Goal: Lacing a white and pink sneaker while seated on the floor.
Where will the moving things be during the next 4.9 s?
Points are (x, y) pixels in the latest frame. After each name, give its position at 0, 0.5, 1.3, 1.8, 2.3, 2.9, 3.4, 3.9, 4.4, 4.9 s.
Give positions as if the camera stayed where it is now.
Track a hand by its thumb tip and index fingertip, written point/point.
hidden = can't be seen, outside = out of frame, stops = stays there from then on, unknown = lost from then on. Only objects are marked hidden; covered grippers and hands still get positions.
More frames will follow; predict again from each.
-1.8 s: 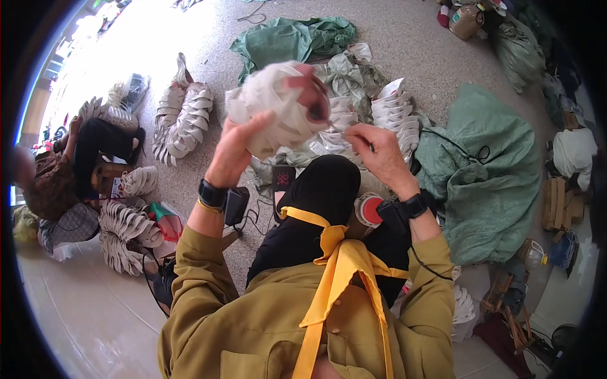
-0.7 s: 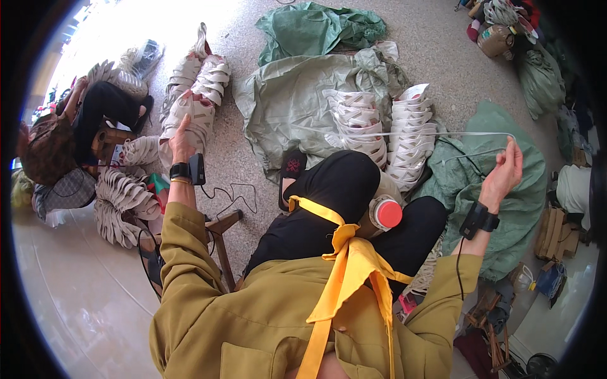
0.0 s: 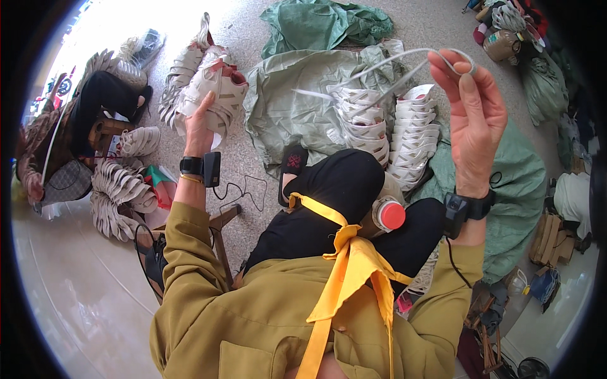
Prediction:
stack of white and pink sneaker uppers: (213, 95) (228, 85) (403, 122) (415, 147) (432, 162) (416, 212) (405, 207) (414, 192) (410, 194) (405, 202)
left hand: (210, 94)/(212, 88) (226, 88)/(224, 76) (414, 161)/(409, 132) (421, 186)/(419, 159) (414, 149)/(425, 155) (392, 215)/(404, 200) (375, 225)/(365, 206) (405, 228)/(406, 206) (418, 238)/(414, 194) (389, 226)/(393, 199)
right hand: (469, 74)/(457, 61) (361, 126)/(358, 102) (445, 156)/(450, 133) (441, 192)/(451, 160) (450, 203)/(466, 168) (418, 252)/(428, 228) (401, 256)/(409, 236) (398, 251)/(398, 227) (382, 265)/(382, 242) (359, 257)/(362, 249)

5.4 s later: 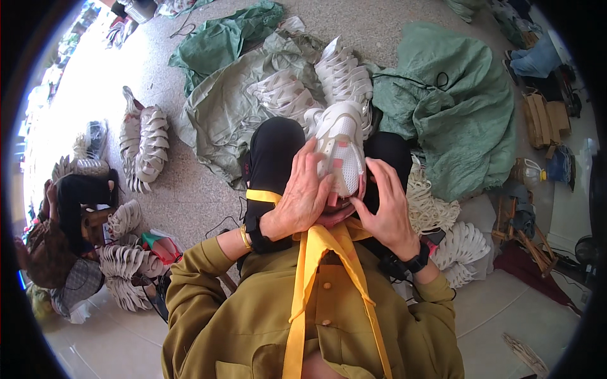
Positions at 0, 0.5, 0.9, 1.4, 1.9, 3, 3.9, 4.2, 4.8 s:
stack of white and pink sneaker uppers: (340, 152) (336, 162) (339, 164) (337, 162) (339, 161) (332, 162) (335, 161) (341, 163) (338, 165)
flat white shoelace: hidden hidden hidden hidden hidden hidden (404, 185) (444, 147) (383, 121)
left hand: (329, 179)/(322, 154) (336, 142)/(320, 128) (338, 157)/(323, 136) (334, 172)/(323, 152) (325, 177)/(320, 162) (309, 174)/(308, 159) (314, 170)/(311, 158) (336, 160)/(335, 146) (355, 122)/(353, 137)
right hand: (359, 197)/(367, 167) (363, 196)/(366, 162) (368, 152)/(366, 137) (355, 179)/(361, 155) (355, 198)/(354, 189) (399, 187)/(402, 183) (402, 179)/(402, 183) (453, 152)/(449, 157) (402, 123)/(398, 128)

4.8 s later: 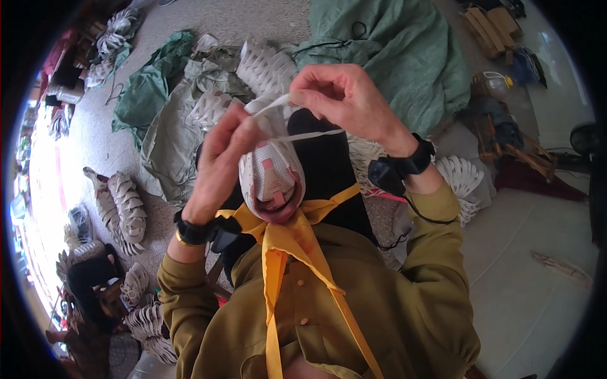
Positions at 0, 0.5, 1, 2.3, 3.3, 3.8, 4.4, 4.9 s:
flat white shoelace: (275, 104) (270, 117) (296, 128) (274, 146) (273, 138) stops
left hand: (250, 119)/(257, 132) (200, 140)/(205, 156) (226, 149)/(228, 164) (265, 152)/(252, 150) (263, 141)/(252, 140) stops
right hand: (291, 97)/(293, 102) (332, 98)/(330, 102) (364, 104)/(365, 106) (287, 145)/(290, 143) (282, 139)/(285, 136) (283, 136)/(285, 134) (282, 135)/(285, 132) (280, 132)/(282, 131)

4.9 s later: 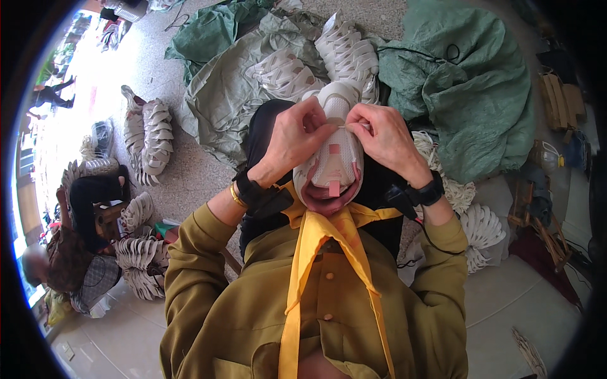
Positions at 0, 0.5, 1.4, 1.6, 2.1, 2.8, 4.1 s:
flat white shoelace: (341, 124) (338, 124) (341, 119) (342, 121) (337, 123) (311, 121) (320, 125)
left hand: (334, 127)/(321, 123) (334, 127)/(319, 124) (334, 126)/(326, 121) (333, 127)/(329, 119) (331, 126)/(327, 120) (294, 123)/(288, 117) (215, 122)/(213, 121)
right hand: (353, 123)/(355, 123) (346, 126)/(349, 124) (345, 127)/(347, 121) (348, 123)/(351, 117) (342, 125)/(345, 120) (329, 125)/(331, 121) (388, 136)/(388, 130)

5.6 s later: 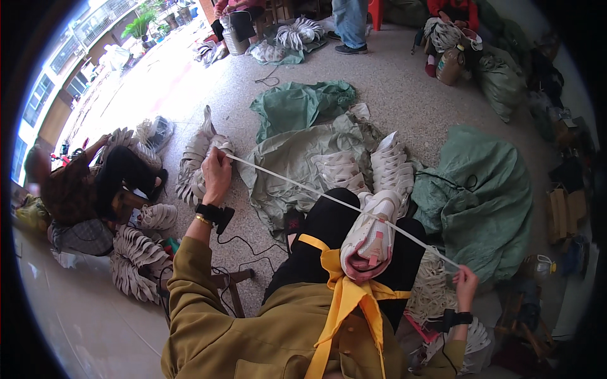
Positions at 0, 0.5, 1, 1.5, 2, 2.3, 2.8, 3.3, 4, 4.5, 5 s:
flat white shoelace: (360, 211) (364, 215) (374, 218) (373, 219) (369, 218) (371, 217) (375, 219) stops
left hand: (224, 156)/(222, 156) (163, 142)/(160, 143) (170, 150)/(170, 151) (162, 147)/(163, 148) (174, 146)/(174, 146) (194, 132)/(194, 132) (299, 228)/(294, 228) (350, 222)/(347, 219) (359, 214)/(356, 214) (364, 211)/(361, 212) (365, 219)/(364, 216)
right hand: (461, 270)/(459, 267) (482, 255)/(481, 246) (501, 286)/(500, 280) (501, 296)/(501, 292) (497, 289)/(493, 294) (488, 268)/(484, 277) (448, 256)/(445, 250) (400, 228)/(400, 222) (393, 221)/(394, 217) stops

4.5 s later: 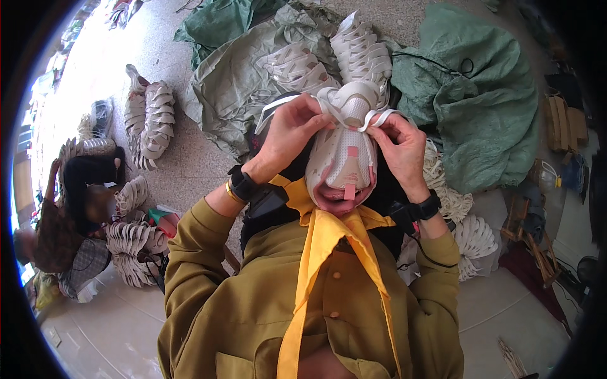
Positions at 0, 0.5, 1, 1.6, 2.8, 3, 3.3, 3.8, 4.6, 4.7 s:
left hand: (327, 116)/(324, 118) (332, 126)/(329, 122) (335, 122)/(325, 118) (357, 142)/(342, 119) (341, 147)/(333, 127) (339, 145)/(333, 126) (333, 141)/(330, 125) (332, 137)/(333, 128) stops
right hand: (370, 126)/(373, 122) (370, 124)/(377, 121) (369, 130)/(378, 123) (373, 140)/(374, 126) (370, 144)/(366, 135) (370, 142)/(366, 135) (357, 151)/(359, 142) (347, 137)/(347, 133) stops

